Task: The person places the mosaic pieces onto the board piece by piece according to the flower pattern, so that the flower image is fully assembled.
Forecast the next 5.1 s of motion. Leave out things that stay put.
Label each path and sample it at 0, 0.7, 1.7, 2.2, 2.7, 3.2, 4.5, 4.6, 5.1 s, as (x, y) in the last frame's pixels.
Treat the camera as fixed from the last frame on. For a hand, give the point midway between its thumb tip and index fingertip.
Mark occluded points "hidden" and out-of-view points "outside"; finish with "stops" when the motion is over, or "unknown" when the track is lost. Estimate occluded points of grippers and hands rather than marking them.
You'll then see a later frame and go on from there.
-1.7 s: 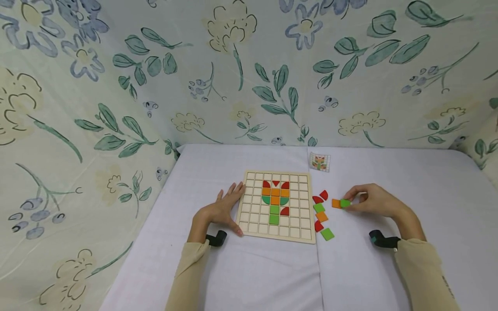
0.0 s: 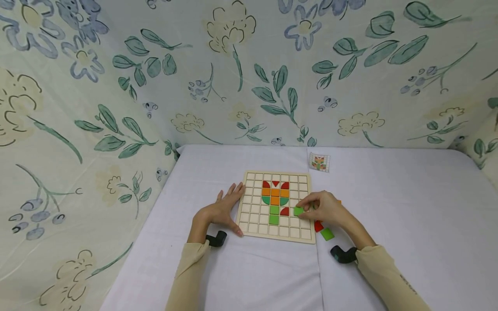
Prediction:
red quarter-circle tile: (324, 194) (324, 194) (324, 194) (326, 198) (327, 199) (326, 200) (309, 205) (304, 211) (298, 222)
right hand: (303, 213) (298, 214) (332, 198) (331, 200) (331, 200) (330, 201) (313, 208) (308, 213) (301, 224)

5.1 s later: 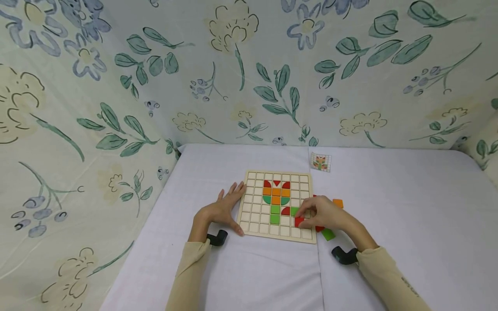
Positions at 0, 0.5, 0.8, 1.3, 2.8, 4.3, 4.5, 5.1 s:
orange square tile: (338, 203) (338, 203) (338, 203) (338, 203) (338, 203) (329, 201) (322, 201) (294, 211)
right hand: (302, 224) (302, 223) (302, 223) (301, 223) (341, 205) (334, 203) (328, 204) (299, 215)

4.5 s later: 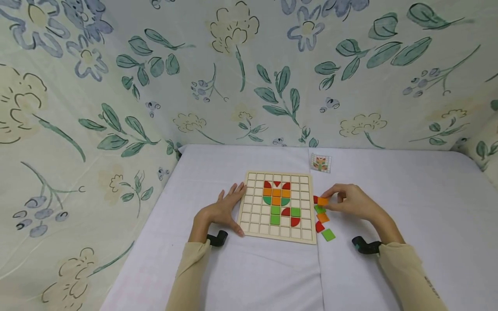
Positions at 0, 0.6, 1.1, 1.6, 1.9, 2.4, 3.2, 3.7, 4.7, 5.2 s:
orange square tile: (322, 201) (294, 212) (288, 221) stops
right hand: (328, 205) (299, 215) (292, 224) (293, 224) (293, 223) (294, 221) (327, 208) stops

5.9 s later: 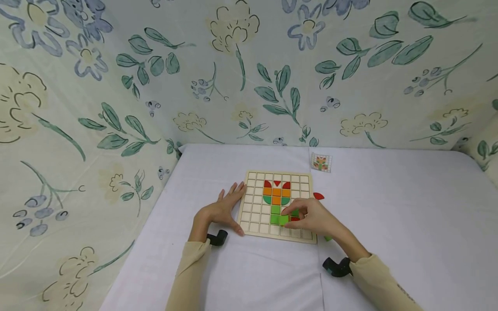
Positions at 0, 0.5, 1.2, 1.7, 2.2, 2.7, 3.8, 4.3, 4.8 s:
green square tile: (283, 220) (278, 229) stops
right hand: (288, 223) (281, 233) (283, 233) (281, 233) (282, 231) (308, 205) (322, 201) stops

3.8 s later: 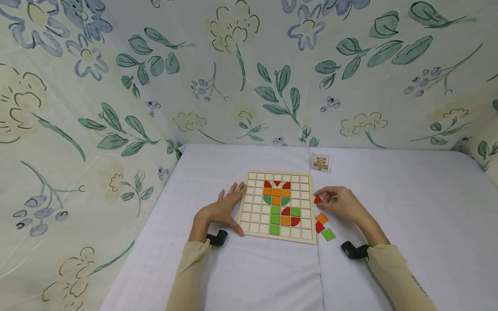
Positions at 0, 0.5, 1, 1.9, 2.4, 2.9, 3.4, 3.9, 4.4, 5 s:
red quarter-circle tile: (318, 200) (320, 199) (320, 200) (317, 198) (317, 197) (317, 196) (318, 193) (287, 203) (269, 209) (267, 208)
right hand: (322, 201) (322, 200) (323, 201) (323, 200) (322, 199) (322, 197) (324, 194) (291, 204) (273, 210) (272, 211)

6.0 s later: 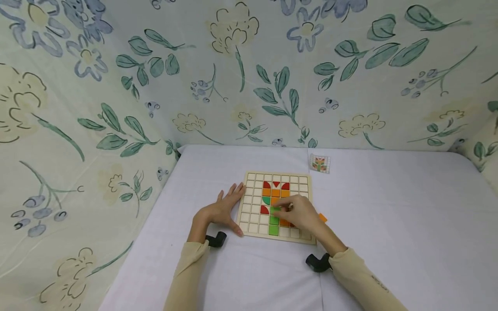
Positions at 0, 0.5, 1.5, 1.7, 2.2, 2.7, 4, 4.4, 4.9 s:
orange square tile: (322, 218) (322, 218) (320, 216) (320, 217) (317, 211) (289, 212) (265, 219) stops
right hand: (278, 213) (315, 209) (326, 220) (327, 220) (323, 213) (295, 215) (269, 221) stops

